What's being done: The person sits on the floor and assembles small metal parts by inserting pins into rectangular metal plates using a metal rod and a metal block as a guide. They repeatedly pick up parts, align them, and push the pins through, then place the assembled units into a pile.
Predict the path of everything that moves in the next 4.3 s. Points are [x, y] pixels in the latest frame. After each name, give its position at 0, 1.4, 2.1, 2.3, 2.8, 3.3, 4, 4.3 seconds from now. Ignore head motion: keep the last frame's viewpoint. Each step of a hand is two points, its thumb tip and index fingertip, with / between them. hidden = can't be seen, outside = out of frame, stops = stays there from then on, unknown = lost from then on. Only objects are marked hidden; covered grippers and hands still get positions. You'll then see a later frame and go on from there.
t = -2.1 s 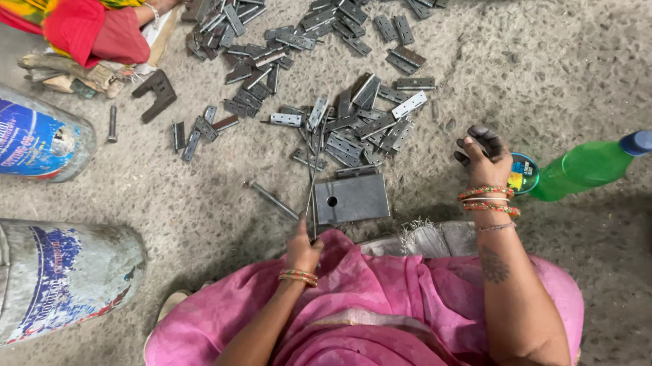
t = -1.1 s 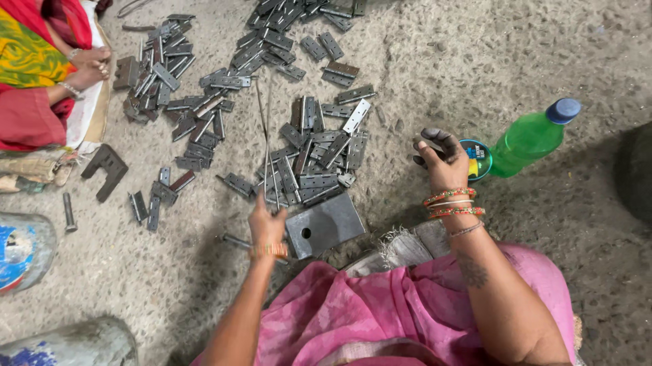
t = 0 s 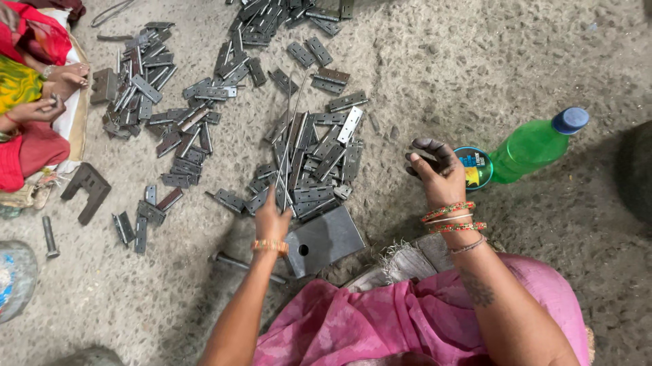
long bent wire hook: [287, 142] [323, 50] [313, 109] [337, 42] [319, 133] [278, 149] [300, 207] [265, 168]
small bunch of metal pins: [424, 156] [438, 157] [437, 163] [434, 158] [440, 153] [445, 147] [443, 139] [449, 136]
dark steel hinge: [346, 8] [346, 8] [346, 8] [346, 8] [339, 67] hidden hidden hidden
left hand: [290, 207]/[272, 178] [318, 102]/[309, 76] [312, 176]/[293, 145] [335, 101]/[324, 76] [313, 198]/[299, 166] [281, 219]/[260, 193] [296, 281]/[277, 248] [279, 229]/[254, 206]
right hand: [416, 157]/[421, 143] [429, 160]/[435, 145] [425, 161]/[431, 148] [427, 163]/[434, 148] [435, 157]/[442, 141] [436, 144]/[442, 131] [439, 133]/[445, 122] [446, 130]/[451, 119]

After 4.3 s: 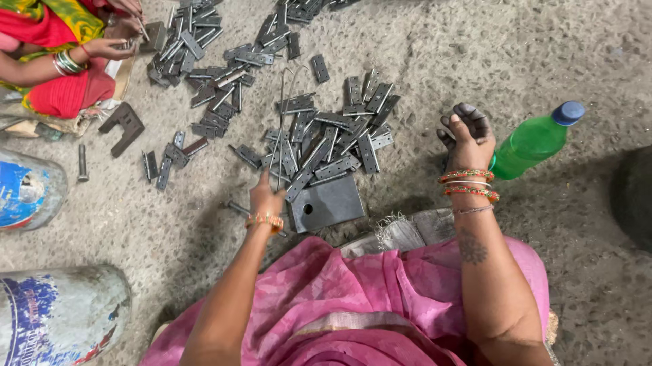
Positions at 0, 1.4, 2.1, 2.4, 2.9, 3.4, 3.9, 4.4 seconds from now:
long bent wire hook: [282, 130] [292, 122] [322, 177] [226, 185] [191, 162] [305, 170] [258, 167] [253, 133]
small bunch of metal pins: [457, 124] [465, 131] [469, 130] [466, 128] [467, 126] [457, 132] [450, 135] [446, 132]
left hand: [286, 189]/[266, 163] [298, 187]/[279, 161] [321, 227]/[306, 196] [257, 235]/[231, 221] [222, 189]/[198, 185] [307, 245]/[286, 215] [285, 231]/[260, 213] [274, 178]/[248, 158]
right hand: [455, 118]/[463, 108] [466, 121]/[476, 112] [470, 118]/[477, 109] [466, 117]/[473, 108] [468, 116]/[475, 107] [459, 119]/[465, 112] [454, 124]/[462, 116] [446, 124]/[453, 114]

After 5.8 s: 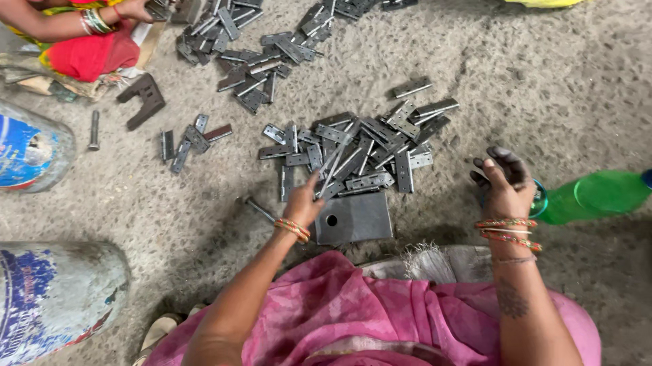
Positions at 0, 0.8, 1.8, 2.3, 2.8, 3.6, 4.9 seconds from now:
long bent wire hook: [338, 155] [345, 135] [336, 67] [364, 19] [381, 35] [383, 31] [332, 118]
small bunch of metal pins: [489, 171] [482, 171] [466, 185] [460, 186] [454, 189] [452, 186] [435, 181]
dark steel hinge: [412, 87] [440, 112] stops
left hand: [324, 204]/[319, 169] [327, 199]/[319, 166] [331, 127]/[318, 101] [353, 75]/[343, 46] [359, 97]/[356, 71] [367, 84]/[364, 63] [301, 193]/[292, 164]
right hand: [489, 162]/[497, 151] [484, 162]/[493, 151] [459, 186]/[464, 173] [452, 186]/[458, 173] [446, 190]/[452, 177] [444, 186]/[450, 174] [421, 180]/[429, 167]

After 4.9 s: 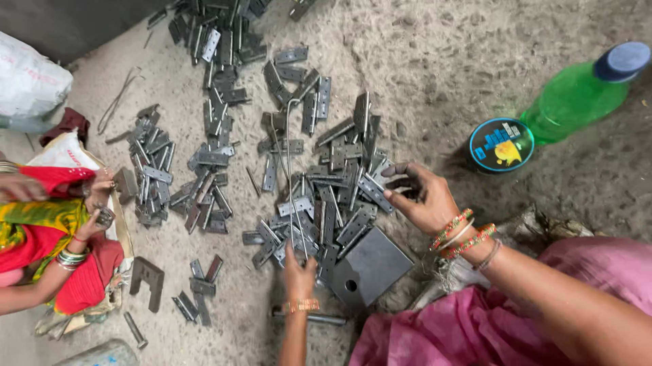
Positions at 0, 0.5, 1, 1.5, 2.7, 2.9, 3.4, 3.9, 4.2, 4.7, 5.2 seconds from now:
long bent wire hook: [288, 178] [285, 92] [307, 130] [278, 170] [275, 127] [322, 180] [275, 191] [216, 241] [259, 249] [278, 203] [300, 221]
small bunch of metal pins: [401, 185] [403, 185] [397, 189] [420, 163] [432, 133] [438, 133] [440, 119] [441, 107] [442, 102] [440, 103] [447, 115]
left hand: [313, 261]/[287, 241] [311, 164]/[284, 145] [318, 188]/[294, 160] [301, 213]/[273, 196] [310, 184]/[281, 170] [345, 227]/[319, 203] [309, 225]/[273, 213] [261, 270]/[228, 268] [292, 278]/[260, 265] [313, 250]/[290, 232] [326, 251]/[296, 239]
right hand: [388, 195]/[386, 175] [389, 195]/[391, 175] [385, 195]/[388, 173] [402, 167]/[409, 148] [418, 135]/[430, 117] [422, 129]/[431, 111] unknown

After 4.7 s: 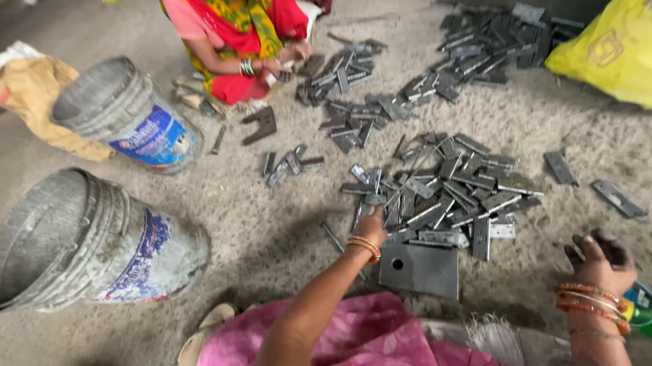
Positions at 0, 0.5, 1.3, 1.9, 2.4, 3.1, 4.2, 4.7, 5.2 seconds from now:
long bent wire hook: [402, 181] [400, 206] [350, 211] [253, 208] [260, 237] [267, 235] [299, 198] [321, 210] [327, 229]
small bunch of metal pins: [589, 249] [586, 260] [586, 253] [497, 274] hidden hidden hidden [577, 288] [558, 278]
left hand: [385, 231]/[384, 204] [391, 240]/[384, 212] [337, 255]/[330, 221] [276, 254]/[265, 246] [288, 272]/[276, 267] [295, 286]/[289, 285] [297, 268]/[288, 257] [307, 263]/[301, 244] [313, 296]/[305, 267]
right hand: [586, 240]/[597, 237] [589, 244]/[601, 240] [582, 241]/[593, 233] [483, 275]/[490, 262] [460, 287]/[470, 268] [458, 304]/[468, 273] [457, 275]/[469, 257] [557, 277]/[566, 267] [541, 265]/[547, 259]

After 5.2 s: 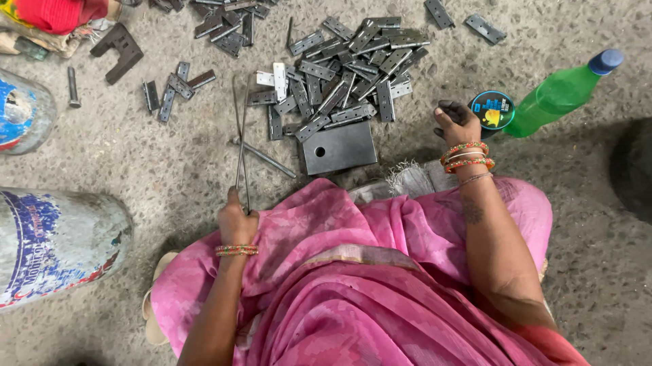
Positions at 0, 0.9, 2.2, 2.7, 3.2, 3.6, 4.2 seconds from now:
long bent wire hook: [241, 142] [313, 111] [196, 72] [184, 49] [189, 45] [199, 68] [247, 72]
left hand: [253, 210]/[235, 187] [305, 176]/[293, 150] [242, 136]/[217, 122] [232, 104]/[204, 93] [233, 103]/[207, 92] [235, 108]/[210, 100] [252, 137]/[236, 115]
right hand: [436, 106]/[439, 100] [437, 102]/[440, 96] [394, 119]/[398, 114] [401, 125]/[408, 118] [406, 131]/[413, 123] [404, 132]/[410, 125] [390, 143]/[400, 123]

